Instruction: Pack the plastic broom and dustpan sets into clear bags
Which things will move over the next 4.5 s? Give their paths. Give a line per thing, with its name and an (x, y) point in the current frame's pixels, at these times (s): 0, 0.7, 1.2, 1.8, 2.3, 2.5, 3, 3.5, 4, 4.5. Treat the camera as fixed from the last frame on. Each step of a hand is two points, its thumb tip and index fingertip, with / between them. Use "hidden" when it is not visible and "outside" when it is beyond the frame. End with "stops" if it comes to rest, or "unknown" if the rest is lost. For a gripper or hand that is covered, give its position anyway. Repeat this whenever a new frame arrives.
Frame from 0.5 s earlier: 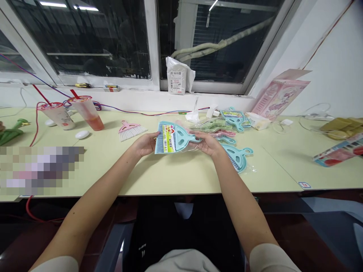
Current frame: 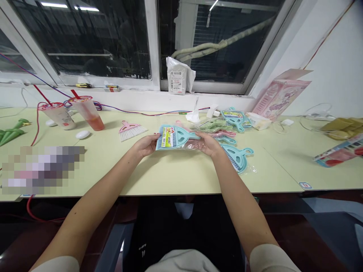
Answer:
blue broom and dustpan set in clear bag: (174, 138) (181, 137) (174, 151) (177, 168) (176, 168) (176, 168) (177, 168) stops
left hand: (160, 135)/(164, 134) (160, 135)/(159, 135) (160, 142)/(158, 141) (173, 149)/(177, 148) unknown
right hand: (194, 134)/(190, 132) (201, 132)/(198, 133) (193, 157)/(196, 158) (183, 149)/(176, 140) (191, 148)/(187, 149) (186, 150)/(185, 150) (190, 150)/(189, 152) (189, 151)/(190, 151) (193, 149)/(188, 152) (189, 151)/(189, 155)

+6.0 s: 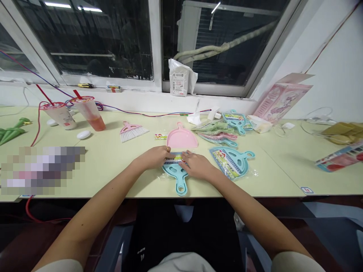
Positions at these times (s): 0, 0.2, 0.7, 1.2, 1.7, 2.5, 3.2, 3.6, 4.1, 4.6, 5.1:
blue broom and dustpan set in clear bag: (177, 168) (177, 167) (178, 165) (178, 164) (179, 164) (177, 166) (177, 167) (178, 168) (176, 165) (180, 165) (213, 156)
right hand: (180, 164)/(180, 158) (183, 163)/(185, 154) (188, 160)/(192, 151) (189, 160)/(193, 151) (190, 160)/(192, 150) (180, 159)/(180, 151) (176, 159)/(180, 158) (177, 158)/(179, 158) (176, 168)/(184, 163) (202, 176)/(197, 170) (234, 159)/(226, 159)

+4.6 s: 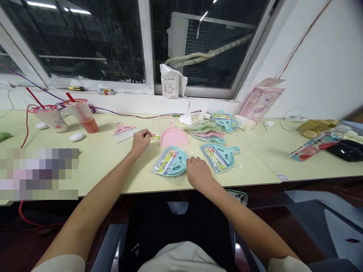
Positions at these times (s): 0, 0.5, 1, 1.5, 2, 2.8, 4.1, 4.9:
blue broom and dustpan set in clear bag: (173, 162) (203, 152) (218, 156) (223, 154) stops
small pink broom with white bristles: (124, 132) (124, 132) (124, 132) (124, 132) (124, 132) (129, 131) (134, 146) (167, 150)
pink dustpan: (174, 138) (174, 138) (174, 138) (174, 138) (174, 138) (172, 137) (173, 143) (167, 152)
left hand: (148, 137)/(152, 138) (147, 138)/(152, 138) (149, 139)/(153, 139) (150, 140)/(154, 140) (150, 139)/(154, 140) (135, 132)/(131, 128) (132, 141)/(126, 141) (165, 139)/(160, 136)
right hand: (194, 170)/(189, 166) (221, 154)/(214, 154) (235, 151)/(229, 152) (238, 149)/(236, 150) (240, 150)/(230, 147) (176, 140)/(178, 139) (185, 140)/(180, 137) (171, 140)/(170, 137)

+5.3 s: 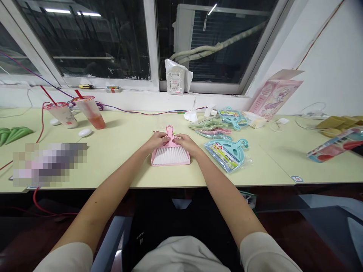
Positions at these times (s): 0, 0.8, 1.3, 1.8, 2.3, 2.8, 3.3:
small pink broom with white bristles: (170, 150) (178, 143) (179, 141) (180, 139) (182, 137) stops
pink dustpan: (171, 151) (178, 144) (178, 143) (179, 142) (180, 140) stops
yellow-green paper label: hidden (162, 133) (162, 126) (176, 144) (180, 142) (181, 143) (179, 140)
left hand: (170, 139)/(163, 142) (157, 135)/(153, 129) (156, 124)/(153, 125) (170, 139)/(166, 135) (182, 151)/(186, 147) (180, 151)/(185, 146) (158, 124)/(158, 125)
right hand: (173, 140)/(173, 140) (183, 136)/(185, 137) (185, 137)/(187, 137) (184, 137)/(186, 136) (186, 135)/(188, 134) stops

